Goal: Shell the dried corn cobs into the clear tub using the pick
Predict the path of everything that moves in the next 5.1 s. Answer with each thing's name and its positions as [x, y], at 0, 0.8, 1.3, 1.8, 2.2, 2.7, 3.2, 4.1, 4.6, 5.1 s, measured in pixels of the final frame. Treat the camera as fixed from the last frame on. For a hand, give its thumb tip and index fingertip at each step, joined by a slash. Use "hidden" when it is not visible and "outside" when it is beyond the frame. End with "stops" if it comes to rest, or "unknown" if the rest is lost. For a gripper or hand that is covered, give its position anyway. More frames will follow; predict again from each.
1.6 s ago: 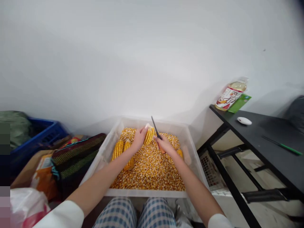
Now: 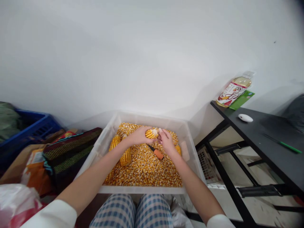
yellow dried corn cob: [151, 134] [150, 135] [150, 132] [148, 131] [143, 127] [137, 123] [144, 123] stops
metal pick with orange handle: [154, 151] [154, 151] [154, 151] [154, 151] [153, 149] [165, 137] [156, 133] [158, 132] [158, 121] [155, 130]
left hand: [154, 141]/[154, 136] [153, 142]/[152, 138] [155, 140]/[154, 133] [153, 136]/[152, 129] [150, 130]/[147, 123] [144, 124]/[141, 120] [151, 125]/[149, 125] [148, 127]/[146, 128] [148, 127]/[145, 128] [150, 126]/[148, 127]
right hand: [160, 130]/[158, 137] [155, 133]/[156, 137] [163, 129]/[160, 135] [160, 132]/[159, 135] [153, 154]/[154, 150] [166, 141]/[166, 143] [155, 137]/[157, 135] [158, 134]/[159, 136] [161, 124]/[164, 126] [156, 133]/[157, 135]

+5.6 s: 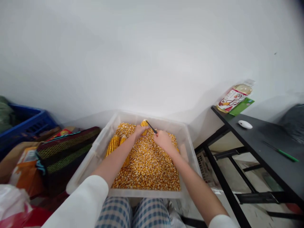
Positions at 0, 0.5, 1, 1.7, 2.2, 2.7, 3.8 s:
metal pick with orange handle: [155, 131] [156, 127] [154, 125] [154, 125] [155, 126] [155, 126] [149, 136]
right hand: [155, 133]/[156, 136] [157, 130]/[158, 132] [155, 128]/[156, 127] [155, 128]/[157, 127] [155, 129]/[157, 128] [156, 129]/[157, 129] [149, 139]/[149, 140]

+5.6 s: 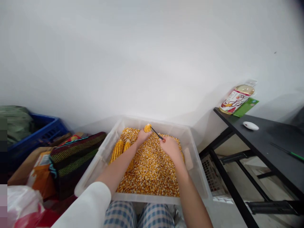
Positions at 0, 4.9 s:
metal pick with orange handle: [161, 137] [155, 125]
right hand: [160, 139]/[161, 143] [157, 127]/[159, 126]

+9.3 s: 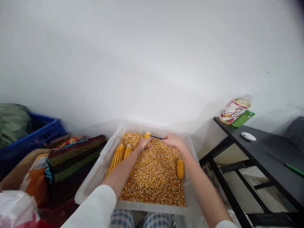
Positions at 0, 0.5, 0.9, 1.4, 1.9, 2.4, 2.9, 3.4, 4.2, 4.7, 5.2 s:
metal pick with orange handle: [161, 139] [163, 141] [164, 142] [158, 148] [157, 150] [163, 151] [155, 153] [160, 151] [163, 151] [158, 151] [159, 154]
right hand: [162, 141]/[164, 145] [163, 143]/[165, 147] [164, 144]/[166, 148] [160, 149]/[158, 154] [156, 152]/[156, 158] [162, 152]/[164, 158] [153, 153]/[152, 159] [159, 154]/[161, 159] [161, 153]/[164, 159] [155, 152]/[156, 161] [157, 155]/[160, 162]

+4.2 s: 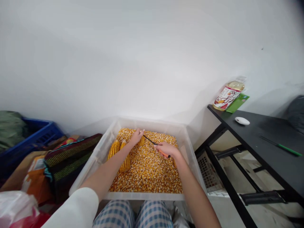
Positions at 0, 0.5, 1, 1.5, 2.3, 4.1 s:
right hand: [154, 146]/[157, 151] [149, 146]/[150, 154] [151, 149]/[154, 154] [151, 149]/[154, 154] [153, 146]/[155, 153] [153, 145]/[155, 148]

